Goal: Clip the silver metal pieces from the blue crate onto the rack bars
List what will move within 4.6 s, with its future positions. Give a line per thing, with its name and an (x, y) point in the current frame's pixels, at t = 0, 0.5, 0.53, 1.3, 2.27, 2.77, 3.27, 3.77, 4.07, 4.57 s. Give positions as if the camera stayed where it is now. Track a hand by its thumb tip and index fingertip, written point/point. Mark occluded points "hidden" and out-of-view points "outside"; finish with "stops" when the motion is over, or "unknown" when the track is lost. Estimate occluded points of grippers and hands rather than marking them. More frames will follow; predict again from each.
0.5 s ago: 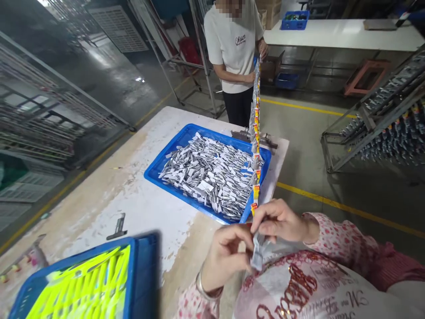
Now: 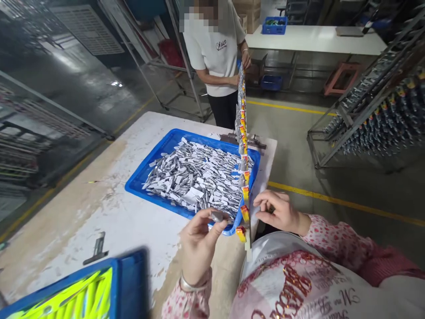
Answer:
silver metal piece: (220, 216) (226, 211) (227, 212) (240, 218) hidden hidden hidden hidden hidden hidden
silver metal piece: hidden hidden hidden hidden (207, 206) (202, 219) (196, 237) (204, 227) (199, 229) (207, 232)
left hand: (228, 220)/(224, 219) (233, 214)/(227, 212) (234, 214)/(228, 213) (236, 213)/(236, 208) (195, 210)/(194, 215) unknown
right hand: (253, 220)/(252, 207) (238, 227)/(240, 215) (238, 227)/(241, 215) (244, 230)/(245, 219) (271, 216)/(265, 202) unknown

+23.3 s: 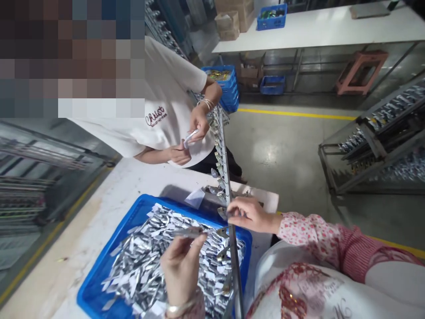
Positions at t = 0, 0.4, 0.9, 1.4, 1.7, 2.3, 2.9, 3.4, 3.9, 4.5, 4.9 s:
silver metal piece: (191, 232) (200, 212) (216, 213) hidden hidden hidden hidden hidden hidden hidden hidden
silver metal piece: hidden hidden hidden hidden hidden (225, 294) (203, 270) (201, 228) (217, 230) (223, 222) hidden
left hand: (206, 236)/(201, 234) (208, 216)/(204, 212) (217, 216)/(217, 209) (200, 268)/(200, 257) (213, 262)/(211, 258) outside/(200, 315) (217, 290)/(207, 270) (211, 233)/(204, 223) (219, 233)/(217, 225) (213, 230)/(214, 220) (208, 247)/(207, 238)
right hand: (227, 229)/(227, 219) (222, 223)/(225, 213) (224, 221)/(228, 214) (246, 208)/(244, 208) (249, 212)/(248, 212) (228, 307)/(216, 292) (231, 254)/(220, 235) (225, 234)/(228, 225) (226, 235)/(229, 226) (227, 235)/(230, 225) (240, 229)/(236, 223)

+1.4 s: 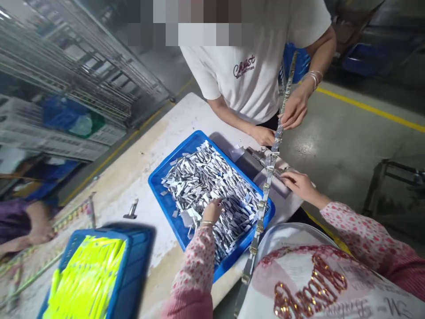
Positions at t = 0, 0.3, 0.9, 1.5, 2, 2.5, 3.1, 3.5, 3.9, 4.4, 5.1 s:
silver metal piece: hidden hidden (267, 229) (251, 203) (248, 173) (260, 182) (261, 179) hidden hidden hidden hidden
silver metal piece: hidden hidden hidden hidden hidden hidden hidden hidden hidden (226, 192) (253, 226)
left hand: (221, 204)/(223, 197) (230, 205)/(230, 202) (245, 232)/(239, 230) (260, 223)/(251, 205) (256, 181)/(250, 170) (261, 185)/(260, 178) (251, 181)/(253, 174) (230, 193)/(230, 187) (230, 193)/(230, 190) (229, 193)/(228, 194) (249, 232)/(251, 221)
right hand: (283, 179)/(279, 178) (287, 183)/(283, 183) (269, 239)/(258, 224) (280, 204)/(272, 185) (256, 190)/(260, 184) (256, 191)/(261, 186) (258, 192)/(262, 186) (273, 193)/(270, 186) (279, 195)/(274, 193) (282, 205)/(276, 203) (261, 230)/(256, 227)

